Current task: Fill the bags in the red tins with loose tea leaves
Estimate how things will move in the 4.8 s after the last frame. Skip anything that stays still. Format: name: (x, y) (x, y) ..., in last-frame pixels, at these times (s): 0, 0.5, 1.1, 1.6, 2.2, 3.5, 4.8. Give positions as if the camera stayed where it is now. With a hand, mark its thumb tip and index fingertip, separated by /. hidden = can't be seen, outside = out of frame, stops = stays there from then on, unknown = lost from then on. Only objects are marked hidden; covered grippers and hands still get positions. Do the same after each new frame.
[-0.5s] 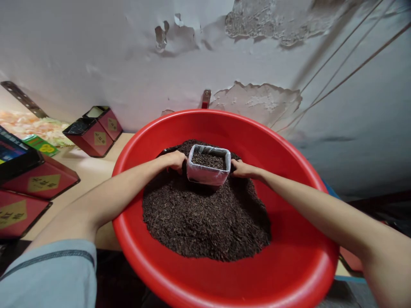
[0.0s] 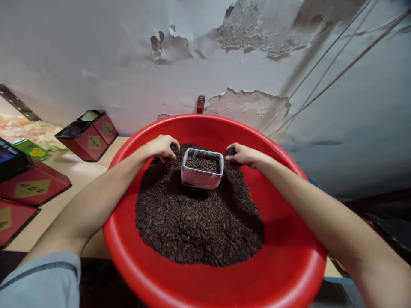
handful of loose dark tea leaves: (175, 152) (208, 144) (202, 162) stops
left hand: (175, 160)/(181, 152) (205, 145)/(213, 134) (172, 188)/(177, 166) (173, 167)/(177, 160) (202, 151)/(208, 134) (201, 186)/(205, 149) unknown
right hand: (223, 160)/(224, 153) (218, 149)/(220, 137) (223, 190)/(219, 164) (223, 165)/(220, 159) (214, 155)/(209, 148) (215, 180)/(204, 157) (204, 188)/(191, 157)

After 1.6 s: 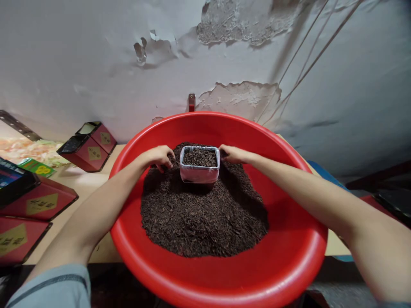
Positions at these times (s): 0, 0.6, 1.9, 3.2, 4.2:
left hand: (172, 167)/(175, 160) (196, 148)/(200, 131) (200, 182)/(200, 146) unknown
right hand: (221, 160)/(217, 154) (206, 150)/(202, 145) (213, 174)/(198, 154) (203, 183)/(186, 155) (209, 180)/(193, 153)

